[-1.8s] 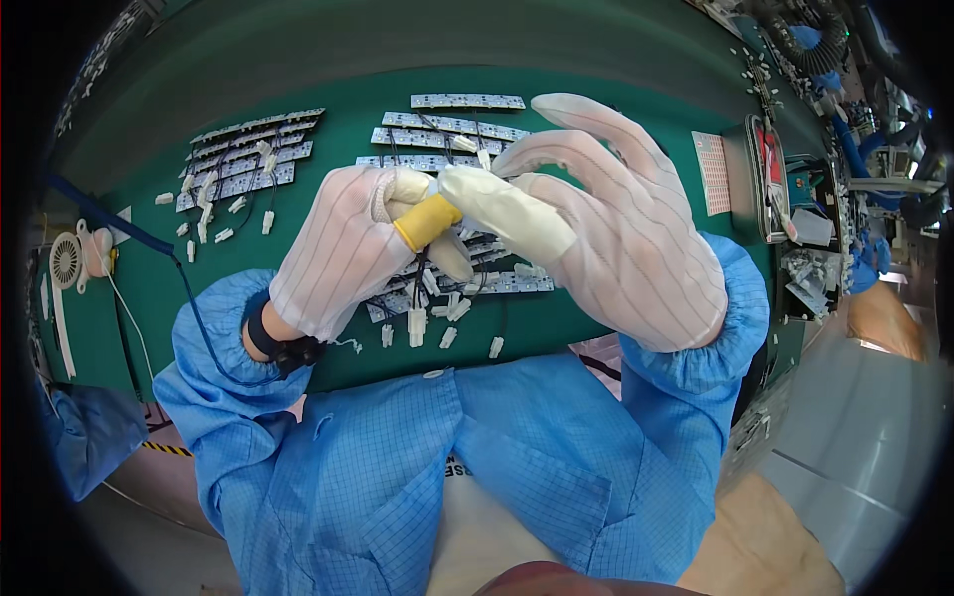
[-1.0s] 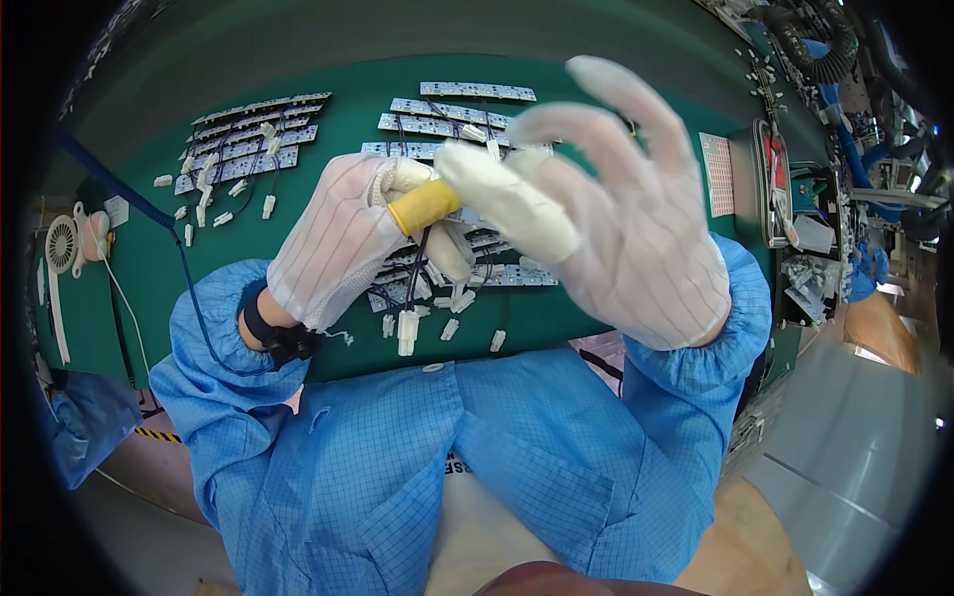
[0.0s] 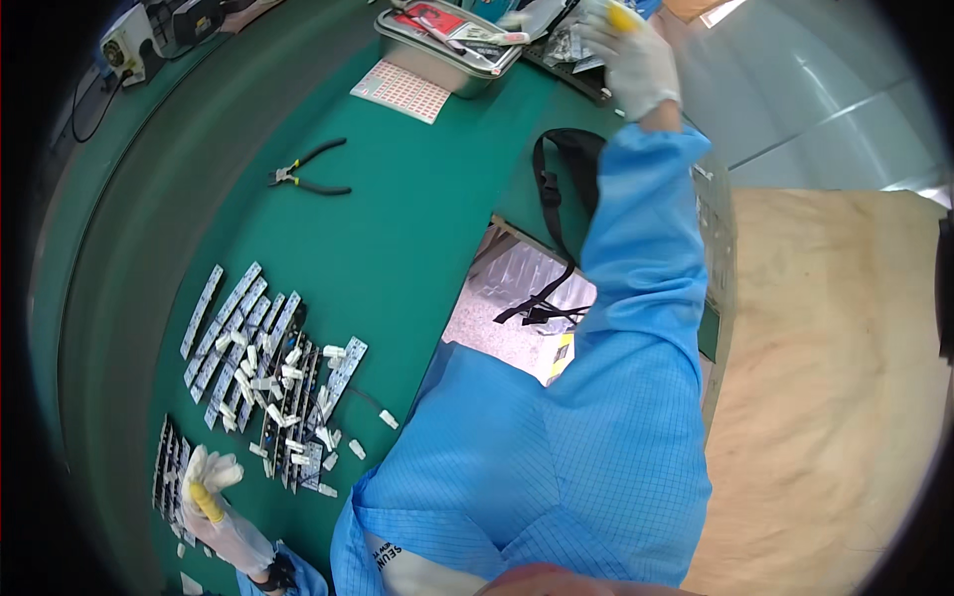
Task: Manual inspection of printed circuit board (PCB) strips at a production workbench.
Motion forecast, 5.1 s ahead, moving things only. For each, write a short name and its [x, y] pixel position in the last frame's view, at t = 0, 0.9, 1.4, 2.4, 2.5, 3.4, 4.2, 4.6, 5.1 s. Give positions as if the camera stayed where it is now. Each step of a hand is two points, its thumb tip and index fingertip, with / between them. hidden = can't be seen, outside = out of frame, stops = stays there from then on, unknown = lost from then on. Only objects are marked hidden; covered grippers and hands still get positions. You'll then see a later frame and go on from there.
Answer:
short PCB strip with red sticker: [599, 33] [653, 123] [638, 148] hidden hidden hidden hidden hidden hidden
short white PCB strip with wires: [201, 310] [201, 310] [201, 310] [198, 319] [156, 320] [193, 436] [195, 446] stops
left hand: [192, 482]/[200, 452] [196, 487]/[199, 463] [197, 487]/[204, 463] [228, 464]/[234, 441] [218, 473]/[224, 440] [230, 473]/[187, 447] [224, 485]/[191, 459] [220, 476]/[189, 463] [215, 476]/[180, 464]
right hand: [603, 22]/[586, 11] [670, 121]/[661, 121] [656, 142]/[649, 147] [215, 269]/[199, 269] [200, 282]/[185, 282] [194, 369]/[191, 348] [202, 369]/[192, 356] [204, 376]/[188, 358] [206, 391]/[189, 368]

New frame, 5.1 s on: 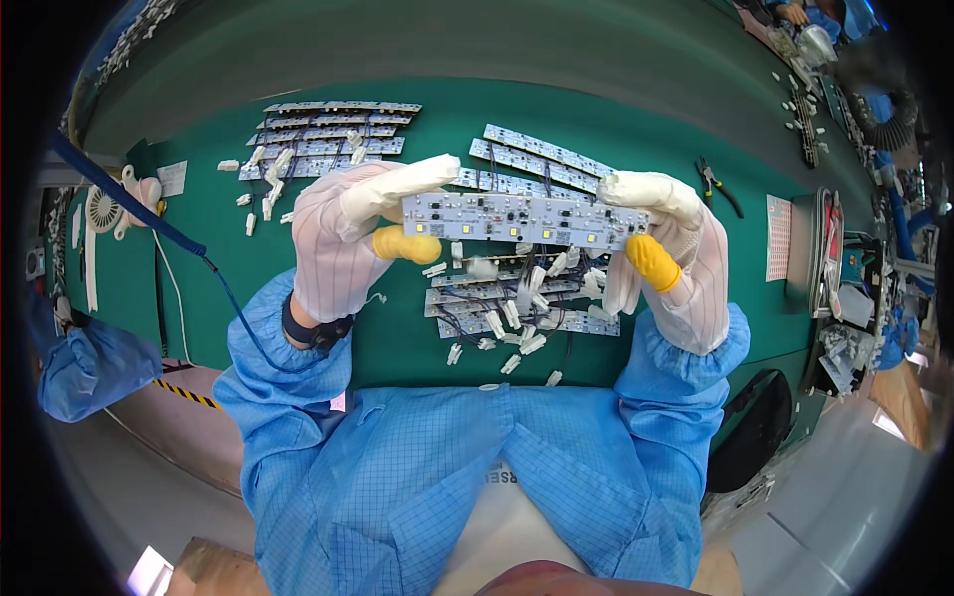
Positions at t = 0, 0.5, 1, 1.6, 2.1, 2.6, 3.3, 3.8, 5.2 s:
short white PCB strip with wires: [526, 219] [525, 219] [522, 214] [514, 221] [511, 213] [520, 206] [516, 217] [516, 209] [505, 204]
left hand: [444, 232]/[433, 169] [437, 224]/[427, 168] [431, 204]/[425, 146] [413, 208]/[408, 152] [418, 210]/[407, 153] [433, 203]/[425, 151] [428, 212]/[422, 140] [450, 233]/[434, 160] [429, 234]/[428, 162]
right hand: [634, 242]/[612, 185] [631, 248]/[606, 190] [631, 271]/[595, 197] [618, 259]/[594, 197] [618, 243]/[594, 188] [632, 247]/[601, 182] [621, 266]/[596, 203] [633, 237]/[597, 176] [620, 210]/[587, 169]

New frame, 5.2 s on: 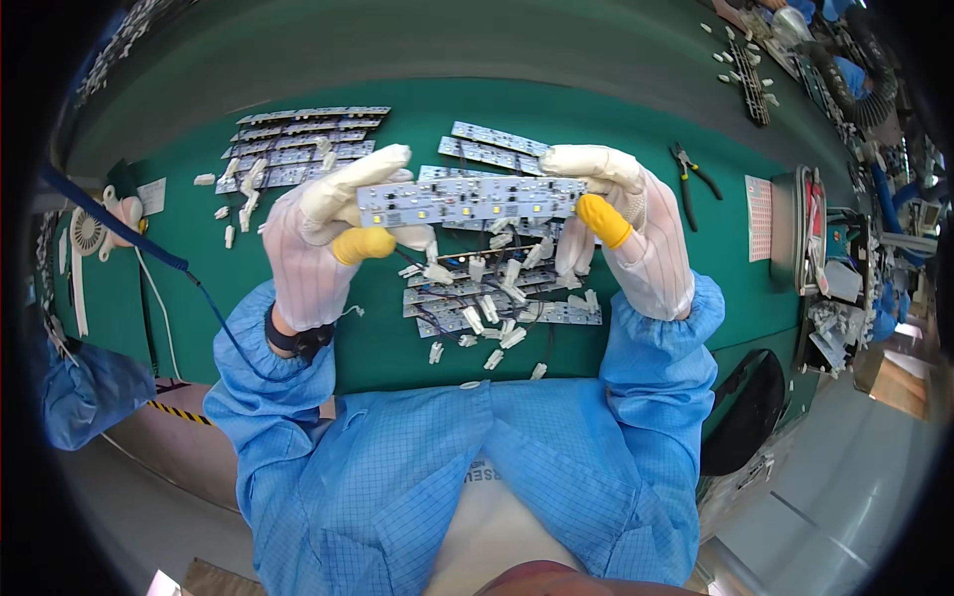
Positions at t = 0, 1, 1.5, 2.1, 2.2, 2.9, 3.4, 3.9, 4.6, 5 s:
short white PCB strip with wires: [471, 201] [476, 186] [298, 95] [286, 135] stops
long white PCB strip with wires: [519, 143] [519, 143] [519, 143] [519, 143] [534, 150] [492, 173] [466, 168] [486, 177] [500, 181] [472, 173]
left hand: [396, 237]/[394, 165] [382, 185]/[394, 156] [263, 82]/[275, 73] [237, 130]/[258, 94] [242, 122]/[263, 77] [409, 221]/[393, 156] [377, 211]/[372, 146] [348, 182]/[348, 132] [336, 157]/[346, 118] [343, 189]/[345, 137]
right hand: [587, 199]/[554, 161] [610, 180]/[555, 192] [580, 202]/[557, 147] [594, 168]/[591, 136] [595, 171]/[592, 147] [671, 177]/[635, 116] [663, 175]/[626, 139] [653, 201]/[615, 158] [688, 233]/[604, 163] [645, 189]/[609, 148]

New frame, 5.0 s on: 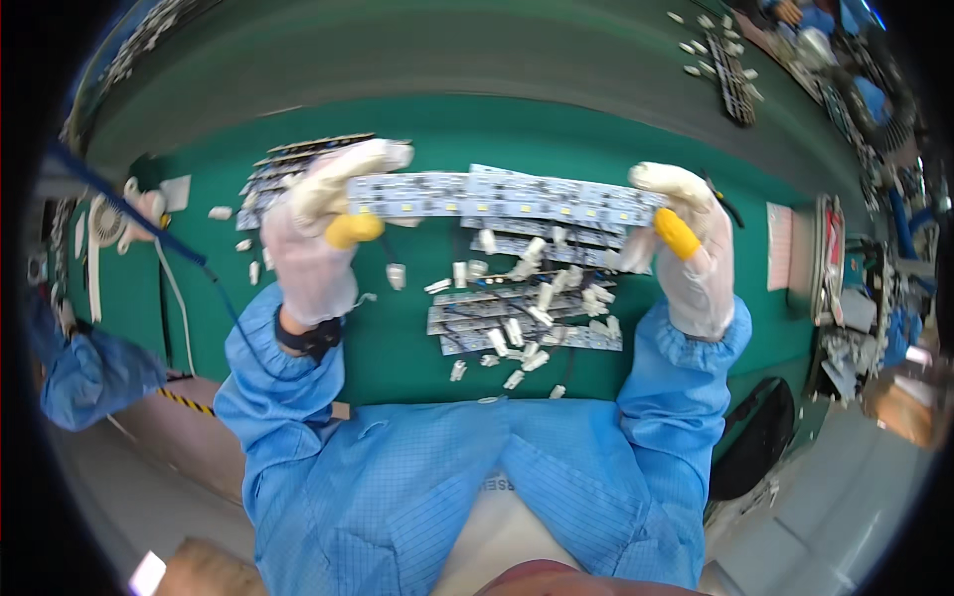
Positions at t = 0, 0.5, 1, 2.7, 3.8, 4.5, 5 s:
long white PCB strip with wires: [508, 198] [489, 196] [492, 194] [509, 183] [339, 125] stops
long white PCB strip with wires: [546, 188] [546, 188] [546, 188] [546, 188] [554, 181] [542, 215] [529, 209]
left hand: [377, 204]/[380, 151] [389, 173]/[377, 123] [396, 210]/[390, 141] [343, 154]/[381, 137] [295, 108]/[308, 86] [443, 269]/[442, 190] [417, 224]/[411, 167]
right hand: [673, 220]/[639, 176] [666, 249]/[635, 187] [673, 216]/[635, 170] [666, 192]/[605, 202] [620, 224]/[612, 182] [692, 217]/[653, 180] [708, 245]/[653, 176]

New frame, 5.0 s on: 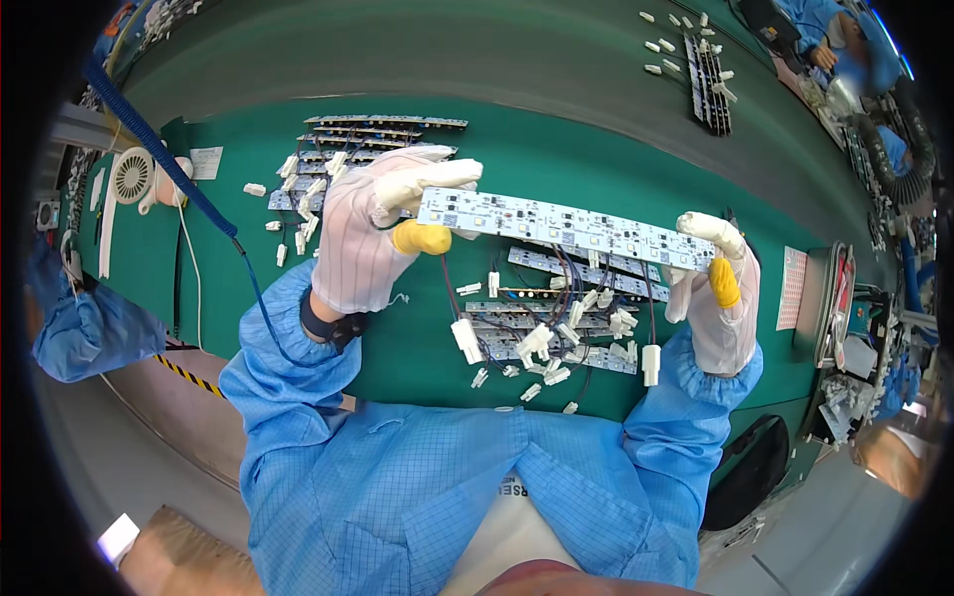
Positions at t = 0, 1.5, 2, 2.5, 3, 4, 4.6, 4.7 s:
long white PCB strip with wires: [568, 226] [555, 223] [563, 207] [564, 221] [560, 213] [557, 195] [555, 216] [557, 216]
left hand: [462, 227]/[463, 171] [437, 205]/[448, 151] [460, 203]/[455, 139] [469, 246]/[471, 169] [443, 173]/[445, 123] [425, 204]/[433, 168] [412, 183]/[441, 168] [420, 188]/[450, 167]
right hand: [733, 278]/[685, 209] [718, 271]/[678, 218] [715, 266]/[681, 215] [707, 246]/[673, 205] [713, 297]/[662, 226] [709, 222]/[659, 202] [709, 226]/[657, 242] [714, 232]/[660, 240]

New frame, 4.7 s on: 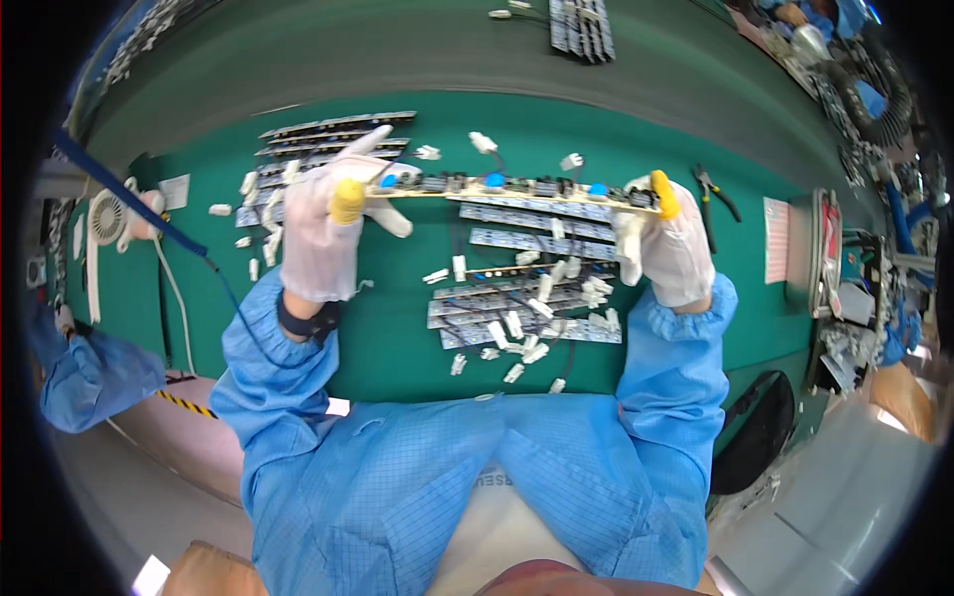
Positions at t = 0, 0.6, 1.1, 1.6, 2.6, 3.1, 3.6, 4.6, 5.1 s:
long white PCB strip with wires: [510, 191] [324, 111] hidden hidden hidden hidden hidden hidden hidden
stack of wired PCB strips: [313, 161] [313, 161] [305, 209] [336, 9] [288, 19] stops
stack of wired PCB strips: [581, 25] [581, 25] [581, 25] [581, 25] [551, 6] [571, 22] [549, 157] stops
long white PCB strip with wires: hidden hidden hidden hidden hidden hidden [548, 134] [557, 121] [564, 89]
left hand: [365, 183]/[395, 158] [268, 106]/[281, 91] [299, 284]/[269, 191] [340, 31]/[298, 14] [363, 177]/[370, 161] [352, 179]/[362, 165] [336, 171]/[351, 154] [447, 143]/[436, 64] [398, 118]/[384, 51]
right hand: [676, 186]/[623, 202] [600, 192]/[579, 169] [606, 163]/[578, 161] [610, 177]/[578, 160] [544, 16]/outside [589, 38]/[577, 7] [618, 183]/[609, 108] [651, 134]/[652, 118] [671, 145]/[673, 126]

